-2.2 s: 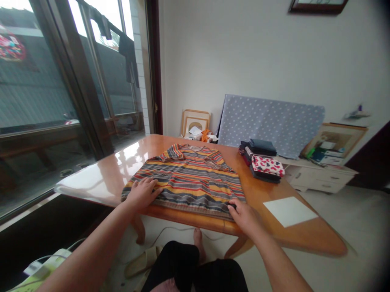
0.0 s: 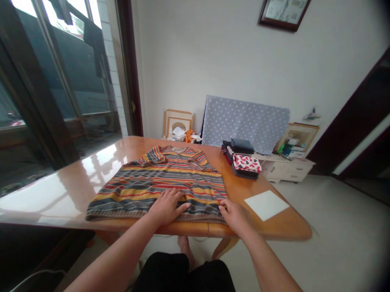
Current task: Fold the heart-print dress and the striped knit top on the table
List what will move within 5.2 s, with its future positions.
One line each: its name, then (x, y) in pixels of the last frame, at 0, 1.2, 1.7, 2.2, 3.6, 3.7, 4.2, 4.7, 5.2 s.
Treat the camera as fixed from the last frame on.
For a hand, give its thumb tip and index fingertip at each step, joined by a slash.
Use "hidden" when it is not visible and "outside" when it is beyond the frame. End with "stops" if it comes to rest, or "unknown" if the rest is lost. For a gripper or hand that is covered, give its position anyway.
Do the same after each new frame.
left hand: (188, 205)/(185, 196) (191, 207)/(186, 195) (190, 207)/(186, 194) (190, 208)/(186, 194) (191, 209)/(187, 193) (191, 209)/(187, 193) (191, 211)/(187, 194) stops
right hand: (222, 206)/(221, 205) (225, 213)/(226, 216) (223, 207)/(224, 212) (223, 199)/(222, 197) (211, 203)/(212, 206) (211, 202)/(212, 206) (213, 205)/(213, 207) stops

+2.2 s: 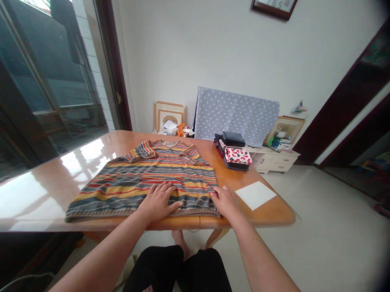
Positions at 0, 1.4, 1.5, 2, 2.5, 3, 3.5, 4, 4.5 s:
left hand: (181, 204)/(177, 189) (182, 204)/(178, 188) (181, 204)/(178, 188) (182, 206)/(178, 189) (182, 208)/(178, 189) (182, 208)/(177, 188) (151, 186)/(152, 182) (114, 202)/(114, 198) (124, 198)/(125, 198)
right hand: (214, 193)/(214, 191) (202, 197)/(203, 200) (203, 197)/(203, 200) (205, 199)/(204, 200) stops

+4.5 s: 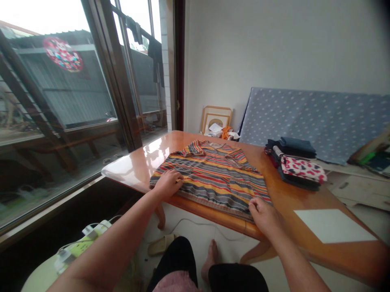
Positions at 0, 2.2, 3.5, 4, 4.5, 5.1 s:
left hand: (182, 181)/(183, 181) (191, 155)/(188, 158) (196, 162)/(194, 161) stops
right hand: (252, 204)/(251, 206) (242, 177)/(241, 181) (208, 151)/(211, 150) (206, 150)/(208, 149) (229, 151)/(228, 155) (247, 181)/(248, 187)

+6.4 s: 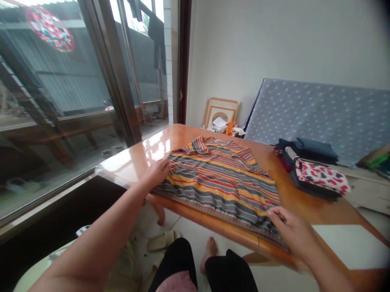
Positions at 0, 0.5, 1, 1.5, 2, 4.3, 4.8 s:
left hand: (172, 165)/(172, 168) (175, 177)/(173, 173) stops
right hand: (270, 214)/(268, 216) (272, 220)/(271, 224) (272, 221)/(273, 226) (271, 222)/(273, 224) (272, 222)/(272, 224) (259, 157)/(258, 159) (245, 149)/(249, 145)

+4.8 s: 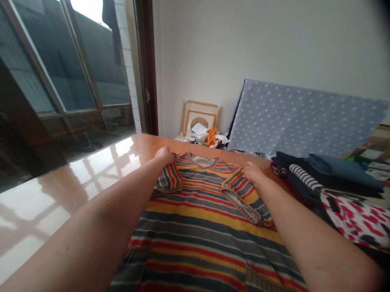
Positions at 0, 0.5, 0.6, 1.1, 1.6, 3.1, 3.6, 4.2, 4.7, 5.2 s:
striped knit top: (198, 223) (200, 223) (197, 229) outside outside hidden outside outside stops
left hand: (176, 158)/(170, 151) (174, 161)/(172, 159) (172, 162)/(170, 160) (102, 235)/(110, 228) outside unknown
right hand: (238, 172)/(242, 164) (241, 172)/(240, 171) (244, 173)/(243, 172) (316, 271)/(307, 259) outside unknown

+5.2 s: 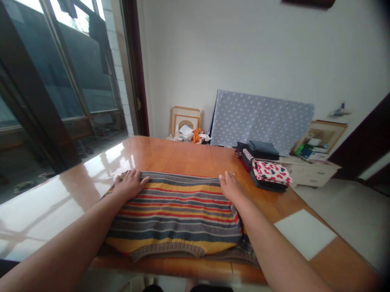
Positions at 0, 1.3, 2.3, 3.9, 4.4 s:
striped knit top: (177, 211) (177, 211) (177, 211) (173, 218) (168, 210)
left hand: (148, 178)/(142, 172) (142, 210)/(141, 197) (142, 228)/(139, 209) (253, 251)/(243, 240) unknown
right hand: (222, 177)/(227, 173) (222, 213)/(229, 201) (227, 237)/(234, 218) (249, 224)/(249, 229) (235, 180)/(239, 182)

